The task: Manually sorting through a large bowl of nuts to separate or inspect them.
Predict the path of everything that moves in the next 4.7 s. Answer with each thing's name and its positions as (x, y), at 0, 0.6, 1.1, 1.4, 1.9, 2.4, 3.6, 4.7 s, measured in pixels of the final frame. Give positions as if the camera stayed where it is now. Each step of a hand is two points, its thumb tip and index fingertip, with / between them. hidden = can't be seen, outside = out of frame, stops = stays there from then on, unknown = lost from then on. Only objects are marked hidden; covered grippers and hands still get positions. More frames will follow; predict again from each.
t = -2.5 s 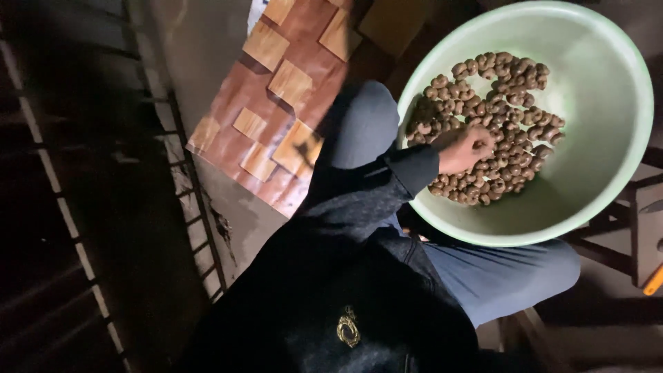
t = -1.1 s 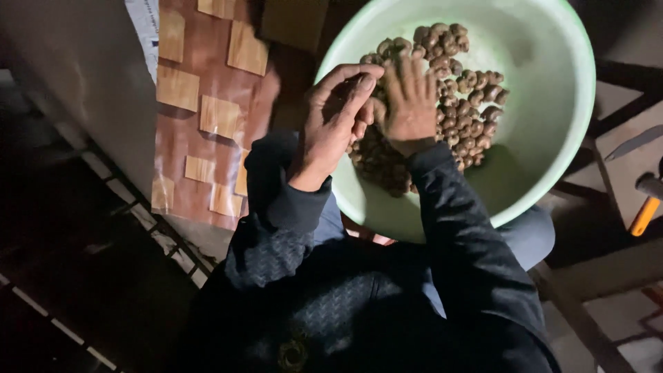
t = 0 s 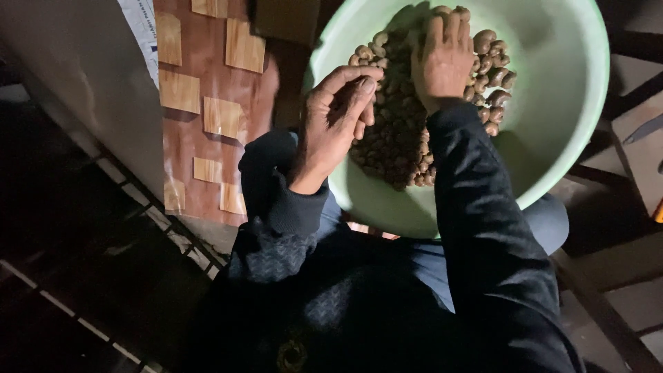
handful of brown cashew nuts: hidden hidden hidden hidden (396, 124) (357, 106) (386, 140) (397, 134)
left hand: (371, 85)/(380, 77) (395, 92)/(393, 88) (422, 65)/(427, 53) (437, 54)/(437, 35) (426, 83)/(419, 102) (347, 65)/(391, 74) (406, 111)/(413, 100) (415, 111)/(423, 104)
right hand: (418, 32)/(430, 22) (471, 163)/(462, 144) (458, 159)/(446, 151) (453, 154)/(446, 148) (465, 133)/(460, 144) (450, 45)/(472, 44) (425, 89)/(426, 75) (495, 79)/(508, 69)

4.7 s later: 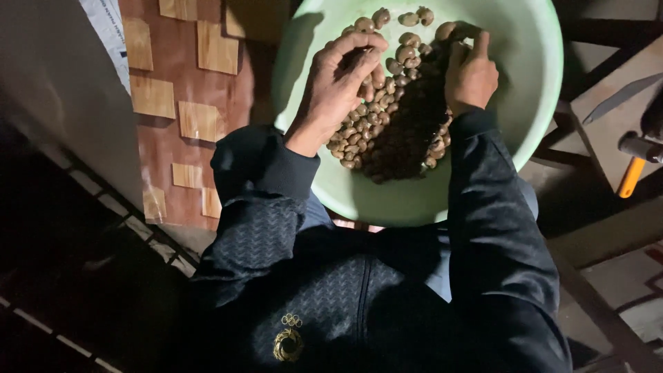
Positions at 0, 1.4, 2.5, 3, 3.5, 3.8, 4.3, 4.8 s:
handful of brown cashew nuts: (365, 81) (366, 89) hidden hidden (392, 109) (371, 126) (350, 115) (363, 108)
left hand: (379, 56)/(386, 49) (378, 63)/(385, 61) (396, 86)/(399, 78) (413, 87)/(423, 65) (409, 83)/(414, 96) (375, 92)/(390, 108) (352, 79)/(357, 105) (368, 77)/(377, 92)
right hand: (459, 48)/(470, 37) (414, 75)/(416, 62) (477, 134)/(465, 133) (469, 120)/(452, 113) (472, 118)/(459, 134) (442, 120)/(441, 124) (432, 105)/(435, 99) (426, 60)/(433, 41)

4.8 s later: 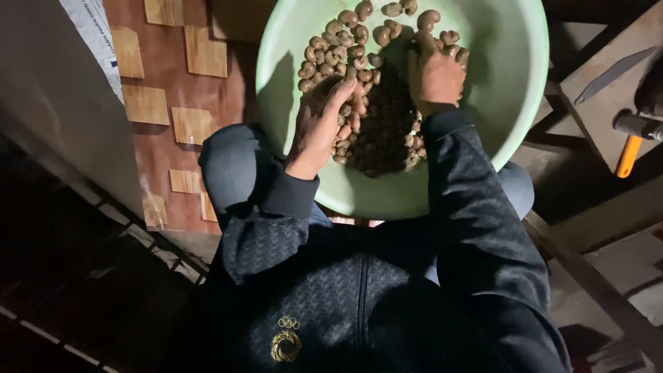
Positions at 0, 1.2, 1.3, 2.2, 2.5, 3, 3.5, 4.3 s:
handful of brown cashew nuts: (347, 112) (406, 178) (409, 181) (563, 278) (482, 282) (463, 250) hidden hidden
left hand: (349, 81)/(360, 95) (430, 182)/(427, 185) (435, 189)/(430, 187) (380, 176)/(385, 177) (382, 182)/(383, 187) (361, 167)/(363, 173) (347, 130)/(346, 122) (333, 104)/(336, 98)
right hand: (415, 54)/(421, 34) (390, 161)/(390, 151) (391, 168)/(397, 150) (590, 265)/(574, 261) (497, 272)/(491, 267) (479, 254)/(480, 252) (513, 210)/(525, 195) (373, 121)/(401, 90)

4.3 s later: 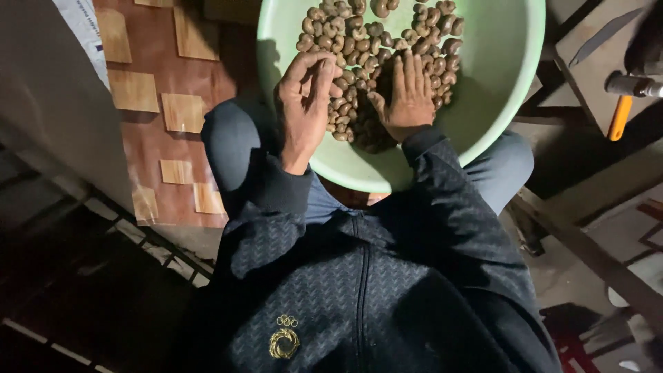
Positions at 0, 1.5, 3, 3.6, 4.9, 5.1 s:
small bunch of dark cashew nuts: hidden hidden hidden (444, 133) (430, 129) (430, 129)
left hand: (332, 66)/(335, 60) (337, 55)/(341, 48) (344, 65)/(347, 56) (350, 60)/(356, 54) (347, 36)/(343, 18) (350, 34)/(345, 10)
right hand: (373, 93)/(401, 59) (409, 5)/outside (419, 28)/(426, 30) (464, 105)/(452, 116) (438, 114)/(427, 106) (437, 114)/(428, 104)

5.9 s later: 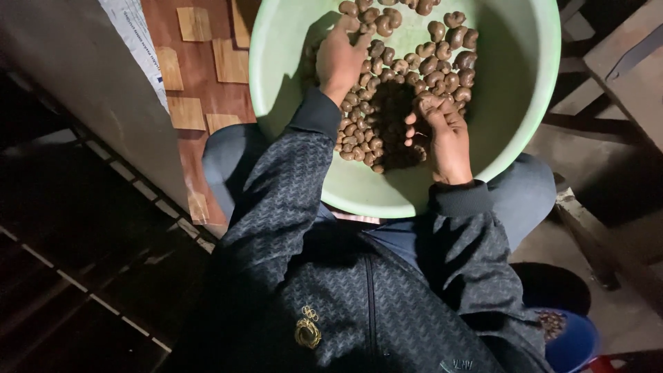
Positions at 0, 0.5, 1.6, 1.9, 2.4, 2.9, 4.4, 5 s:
handful of brown cashew nuts: hidden hidden (305, 67) hidden hidden hidden (250, 28) (267, 29)
left hand: (369, 35)/(358, 29) (362, 37)/(353, 22) (312, 33)/(318, 42) (333, 57)/(330, 69) (325, 62)/(331, 41) (324, 62)/(321, 46) outside outside
right hand: (428, 107)/(419, 99) (428, 109)/(421, 99) (433, 117)/(424, 107) (439, 117)/(428, 108) (435, 109)/(425, 99) (433, 108)/(426, 102) (338, 16)/outside (331, 11)/(338, 0)

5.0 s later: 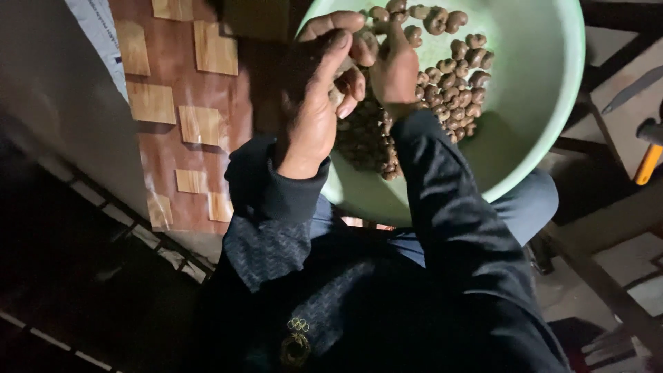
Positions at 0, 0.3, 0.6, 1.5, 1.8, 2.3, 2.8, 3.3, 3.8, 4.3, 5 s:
handful of brown cashew nuts: (340, 85) (355, 97) (374, 117) (385, 113) hidden hidden hidden hidden hidden (385, 121) (362, 115)
small bunch of dark cashew nuts: hidden (428, 112) (441, 118) (477, 136) (479, 143) (484, 156) (489, 169) (459, 182) (450, 181) (452, 175) (451, 184)
left hand: (345, 41)/(354, 22) (357, 65)/(372, 46) (381, 86)/(393, 74) (397, 92)/(404, 90) (393, 108)/(396, 105) (382, 118)/(386, 95) (375, 110)/(376, 106) (371, 104)/(374, 91) (380, 110)/(383, 92) (395, 87)/(401, 87) (365, 78)/(364, 92)
right hand: (366, 38)/(374, 27) (449, 102)/(433, 95) (443, 92)/(451, 83) (498, 122)/(489, 112) (481, 103)/(465, 113) (420, 99)/(425, 80) (517, 161)/(502, 147) (474, 159)/(460, 167) (463, 157)/(450, 165) (470, 153)/(455, 160) (467, 159)/(453, 174)

